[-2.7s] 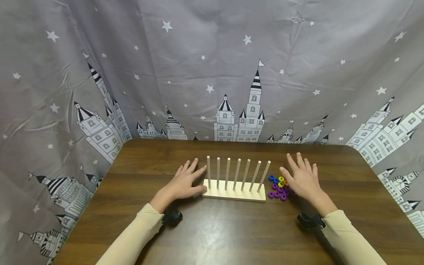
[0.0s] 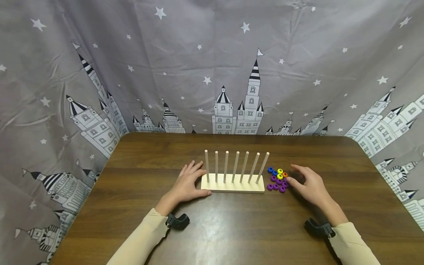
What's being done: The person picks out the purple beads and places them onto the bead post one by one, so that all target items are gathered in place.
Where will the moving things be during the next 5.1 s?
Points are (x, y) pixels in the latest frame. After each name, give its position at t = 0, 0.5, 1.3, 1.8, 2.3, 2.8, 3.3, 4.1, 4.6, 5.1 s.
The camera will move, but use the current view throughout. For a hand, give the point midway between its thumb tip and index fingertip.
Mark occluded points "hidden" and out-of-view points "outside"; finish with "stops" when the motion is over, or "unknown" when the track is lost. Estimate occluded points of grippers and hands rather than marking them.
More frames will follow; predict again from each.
purple bead: hidden hidden (292, 184) (292, 183) (292, 183) (293, 181) (288, 162) (263, 138) (235, 137) (214, 143)
right hand: (282, 172) (281, 179) (282, 183) (282, 183) (282, 183) (282, 181) (278, 162) (254, 139) (226, 140) (203, 145)

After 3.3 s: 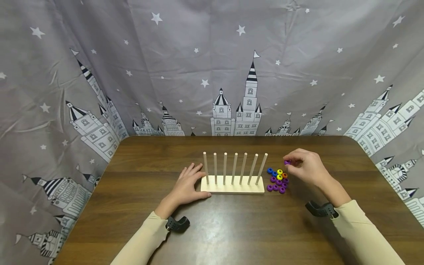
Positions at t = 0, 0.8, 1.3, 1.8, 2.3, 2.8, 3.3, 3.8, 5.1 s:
purple bead: (287, 163) (262, 139) (233, 139) (212, 145) (205, 150) (205, 154) (207, 182) stops
right hand: (276, 162) (252, 141) (224, 142) (202, 147) (193, 153) (194, 157) (195, 157) (203, 147) (279, 171)

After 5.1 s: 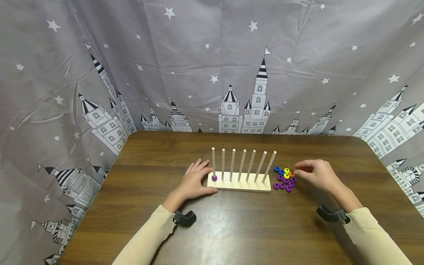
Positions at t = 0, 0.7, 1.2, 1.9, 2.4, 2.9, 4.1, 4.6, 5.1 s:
purple bead: (293, 180) (293, 180) (293, 180) (294, 179) (294, 177) (292, 167) (247, 133) (226, 136) (214, 141)
right hand: (287, 170) (285, 179) (284, 180) (284, 180) (284, 177) (283, 168) (237, 135) (216, 138) (204, 143)

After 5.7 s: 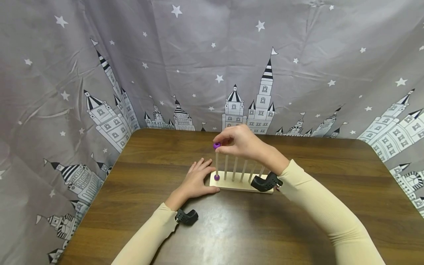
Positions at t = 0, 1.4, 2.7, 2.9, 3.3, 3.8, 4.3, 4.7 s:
purple bead: (217, 146) (217, 150) (217, 175) stops
right hand: (208, 147) (208, 152) (210, 153) (210, 152) (218, 145) (265, 137) (290, 159) (290, 174)

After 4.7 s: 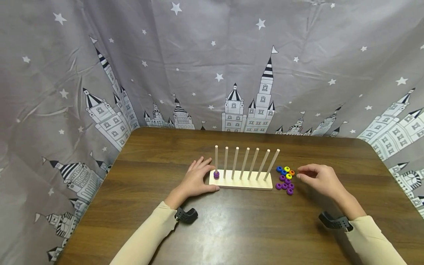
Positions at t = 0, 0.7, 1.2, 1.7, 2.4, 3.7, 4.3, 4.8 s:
purple bead: (291, 186) (291, 186) (291, 186) (291, 185) (294, 183) (297, 182) (295, 178) (291, 170)
right hand: (290, 173) (285, 183) (282, 185) (281, 186) (285, 183) (287, 181) (285, 179) (282, 170)

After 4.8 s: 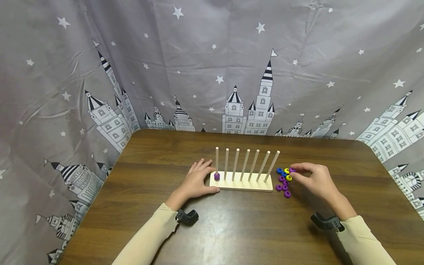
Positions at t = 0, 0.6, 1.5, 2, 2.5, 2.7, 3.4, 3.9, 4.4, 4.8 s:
purple bead: (291, 171) (290, 163) (286, 146) (271, 141) (257, 140) (248, 140) (229, 143) (220, 144) (217, 146) (217, 147)
right hand: (283, 171) (281, 164) (276, 147) (262, 143) (248, 141) (239, 141) (221, 144) (212, 146) (209, 147) (209, 148)

